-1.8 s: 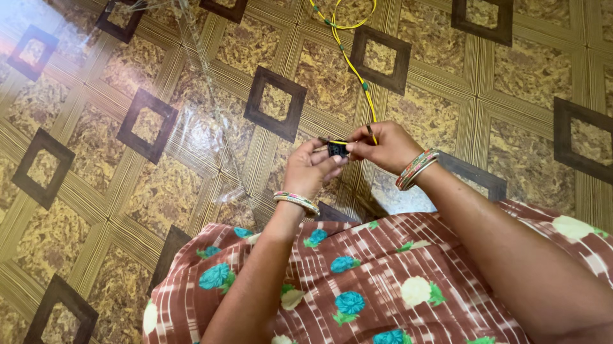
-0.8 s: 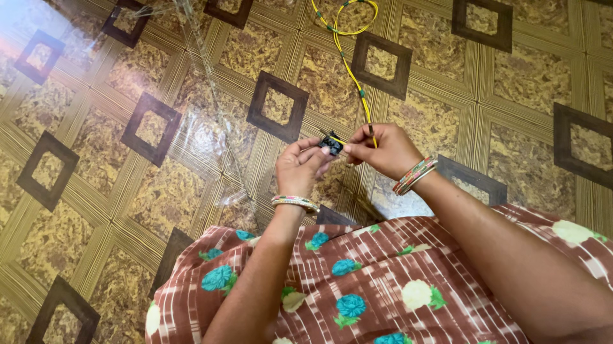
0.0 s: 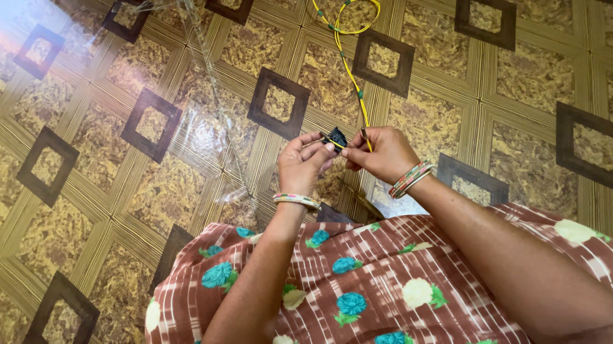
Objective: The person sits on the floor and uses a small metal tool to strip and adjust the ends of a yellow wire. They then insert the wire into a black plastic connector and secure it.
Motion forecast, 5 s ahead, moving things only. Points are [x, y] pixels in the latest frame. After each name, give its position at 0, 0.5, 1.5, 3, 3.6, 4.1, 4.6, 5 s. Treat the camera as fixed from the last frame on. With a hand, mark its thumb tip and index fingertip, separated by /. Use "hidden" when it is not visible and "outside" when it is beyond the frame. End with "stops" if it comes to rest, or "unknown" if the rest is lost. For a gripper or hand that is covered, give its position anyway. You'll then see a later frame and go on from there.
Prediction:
black plastic connector: [336, 140] [334, 140] [324, 136] [334, 142] [336, 146] [346, 150] stops
left hand: [330, 146]/[320, 135] [326, 145]/[319, 137] [315, 138]/[308, 134] [326, 143]/[318, 136] [328, 146]/[321, 140] [337, 149]/[332, 141] stops
right hand: [346, 152]/[352, 156] [342, 156]/[348, 160] [355, 170]/[353, 163] [346, 151]/[345, 139] [345, 151]/[342, 142] [346, 143]/[347, 134] [348, 144]/[347, 140] [351, 144]/[346, 139]

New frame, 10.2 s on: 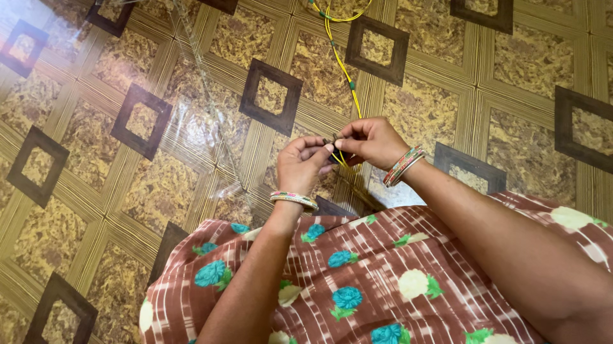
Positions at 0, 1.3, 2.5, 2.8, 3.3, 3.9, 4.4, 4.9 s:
left hand: [329, 146]/[324, 141] [329, 142]/[325, 138] [329, 145]/[329, 140] [329, 147]/[330, 143] [330, 150]/[332, 148] [329, 152]/[329, 150] [330, 150]/[324, 130] [332, 151]/[334, 131]

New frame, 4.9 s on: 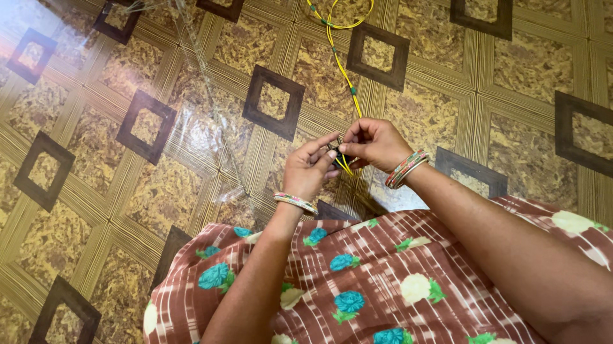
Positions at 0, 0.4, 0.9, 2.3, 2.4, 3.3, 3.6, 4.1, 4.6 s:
black plastic connector: [339, 156] [340, 155] [340, 155] [341, 154] [341, 154] [341, 154] [340, 168] [334, 170] [328, 170]
left hand: [334, 153]/[336, 133] [335, 153]/[337, 134] [336, 153]/[339, 133] [336, 151]/[336, 130] [336, 151]/[336, 131] [336, 152]/[335, 132] [336, 167]/[337, 149] [330, 168]/[330, 153] [326, 165]/[326, 150]
right hand: [342, 146]/[347, 142] [343, 146]/[347, 142] [343, 146]/[347, 142] [342, 143]/[346, 140] [342, 143]/[346, 140] [351, 124]/[352, 132] [352, 131]/[353, 135] [335, 145]/[334, 134] [322, 154]/[317, 140]

